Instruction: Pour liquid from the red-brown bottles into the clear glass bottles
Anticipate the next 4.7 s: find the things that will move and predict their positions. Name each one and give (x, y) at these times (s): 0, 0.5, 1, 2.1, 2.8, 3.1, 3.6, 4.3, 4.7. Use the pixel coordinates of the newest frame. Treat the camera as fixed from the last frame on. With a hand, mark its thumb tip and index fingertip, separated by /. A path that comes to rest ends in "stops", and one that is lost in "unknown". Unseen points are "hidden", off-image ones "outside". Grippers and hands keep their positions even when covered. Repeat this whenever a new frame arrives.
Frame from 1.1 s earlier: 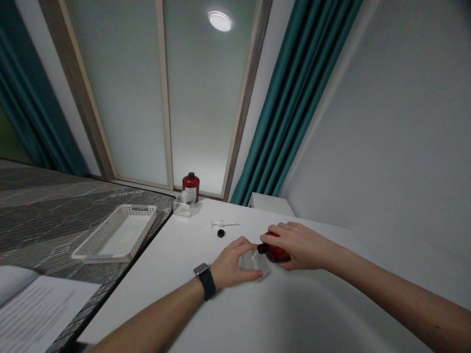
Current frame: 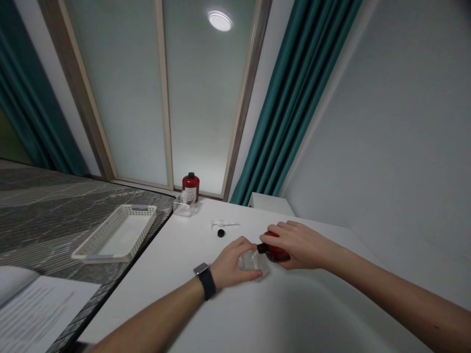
red-brown bottle: (277, 249) (277, 249) (277, 249) (275, 245) (277, 231) (279, 239) (276, 235) (279, 232) (279, 232)
left hand: (261, 276)/(261, 252) (261, 276)/(261, 252) (261, 275)/(261, 252) (261, 272)/(259, 251) (261, 271)/(260, 246) (258, 267)/(258, 243) (258, 269)/(260, 246) (256, 279)/(258, 251) (250, 280)/(251, 245)
right hand: (278, 259)/(268, 246) (279, 259)/(268, 246) (278, 258)/(268, 245) (276, 257)/(265, 241) (272, 244)/(267, 216) (274, 238)/(282, 215) (272, 237)/(285, 216) (270, 249)/(262, 241) (263, 236)/(257, 229)

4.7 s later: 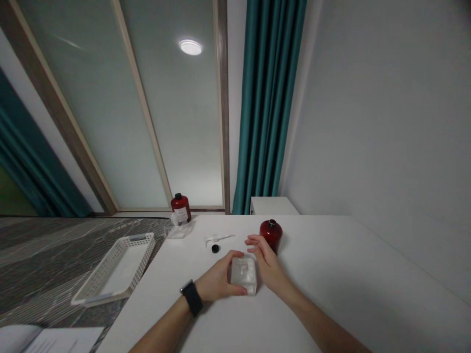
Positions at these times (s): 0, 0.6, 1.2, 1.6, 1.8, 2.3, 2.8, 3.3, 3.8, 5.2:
left hand: (246, 296)/(244, 257) (244, 295)/(243, 264) (244, 295)/(243, 265) (246, 292)/(244, 254) (247, 298)/(244, 251) (235, 287)/(240, 253) (244, 285)/(239, 262) stops
right hand: (254, 245)/(247, 239) (243, 243)/(234, 238) (248, 265)/(243, 242) (262, 251)/(255, 240) (253, 257)/(249, 244) (239, 254)/(234, 247) (241, 239)/(233, 237) (246, 244)/(237, 239) (248, 257)/(240, 244) (245, 246)/(238, 241)

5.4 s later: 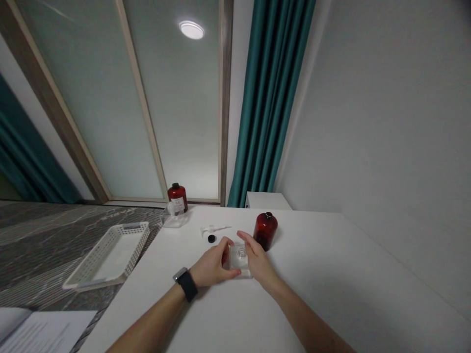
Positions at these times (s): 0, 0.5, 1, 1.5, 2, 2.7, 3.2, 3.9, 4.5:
white pump dispenser with tube: (211, 229) (211, 229) (211, 229) (215, 229) (216, 218) (235, 230) (265, 225) (249, 240) (250, 240)
left hand: (238, 271)/(234, 251) (222, 237)/(224, 228) (200, 233)/(199, 226) (203, 232)/(203, 230) (204, 223)/(203, 219) (230, 242)/(231, 236) (224, 236)/(229, 236) (232, 244)/(235, 245) (238, 251)/(240, 248)
right hand: (243, 242)/(237, 233) (251, 243)/(243, 237) (249, 248)/(241, 240) (250, 247)/(243, 238) (253, 250)/(245, 241) (239, 240)/(232, 229) (263, 230)/(265, 224) (243, 250)/(245, 239) (246, 256)/(245, 231)

